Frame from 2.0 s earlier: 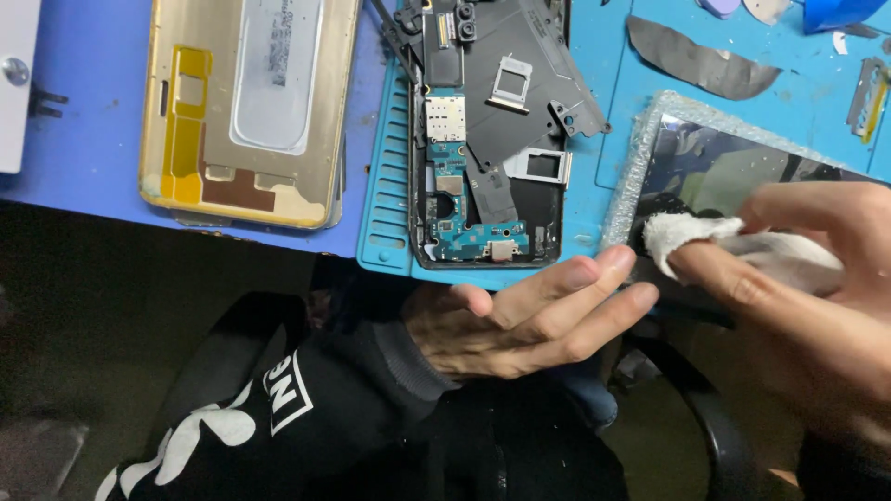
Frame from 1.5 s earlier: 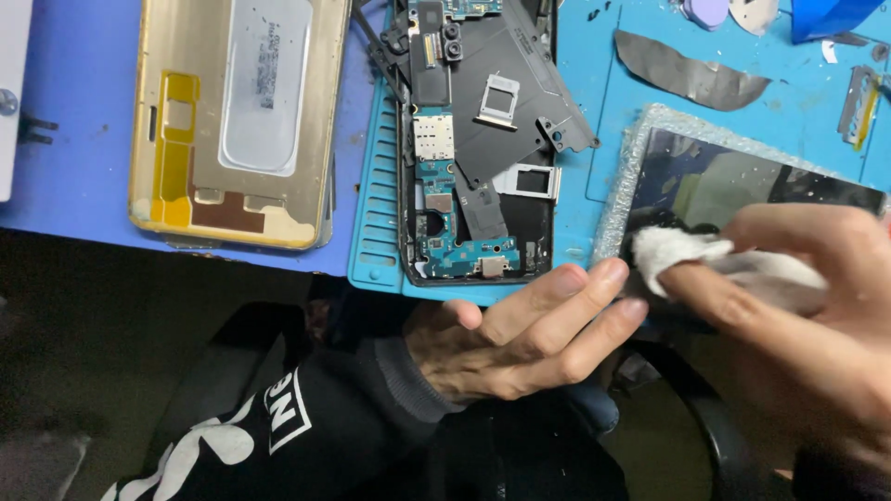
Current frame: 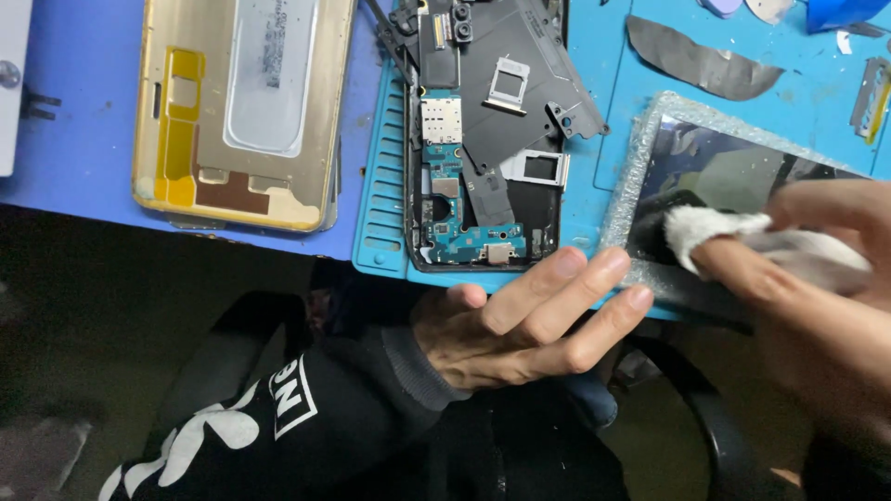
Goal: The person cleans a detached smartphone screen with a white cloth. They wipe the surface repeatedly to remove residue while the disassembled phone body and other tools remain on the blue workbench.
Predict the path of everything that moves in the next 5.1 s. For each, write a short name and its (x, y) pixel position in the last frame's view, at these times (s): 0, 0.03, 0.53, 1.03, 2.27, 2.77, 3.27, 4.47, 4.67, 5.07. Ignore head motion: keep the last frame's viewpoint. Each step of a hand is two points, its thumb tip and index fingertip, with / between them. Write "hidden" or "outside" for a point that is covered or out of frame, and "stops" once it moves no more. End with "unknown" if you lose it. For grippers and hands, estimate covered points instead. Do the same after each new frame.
white cloth: (759, 246) (737, 241) (715, 256) (712, 266) hidden (737, 276) (742, 277) (741, 273) (729, 275) (727, 258)
left hand: (616, 266)/(652, 294) (614, 272)/(649, 294) (613, 277)/(641, 294) (613, 290)/(635, 296) (602, 292)/(631, 289) (604, 291)/(636, 289) (613, 287)/(638, 290) (609, 273)/(636, 291) stops
right hand: (686, 304)/(706, 272) (686, 303)/(695, 270) (692, 290)/(704, 235) (675, 296)/(704, 299) unknown

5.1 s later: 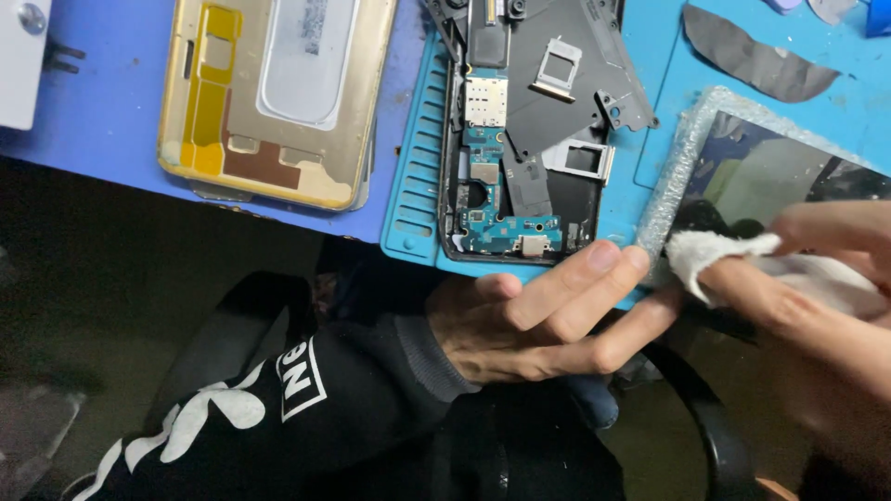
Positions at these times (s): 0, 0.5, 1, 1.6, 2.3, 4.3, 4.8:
white cloth: (768, 267) (765, 254) (763, 277) (758, 282) (748, 276) (770, 275) (790, 273)
right hand: (719, 350)/(721, 267) (733, 279)/(714, 241) (710, 319)/(723, 293) (736, 355)/(732, 280) (720, 343)/(718, 272) (710, 324)/(725, 303) (754, 354)/(748, 273)

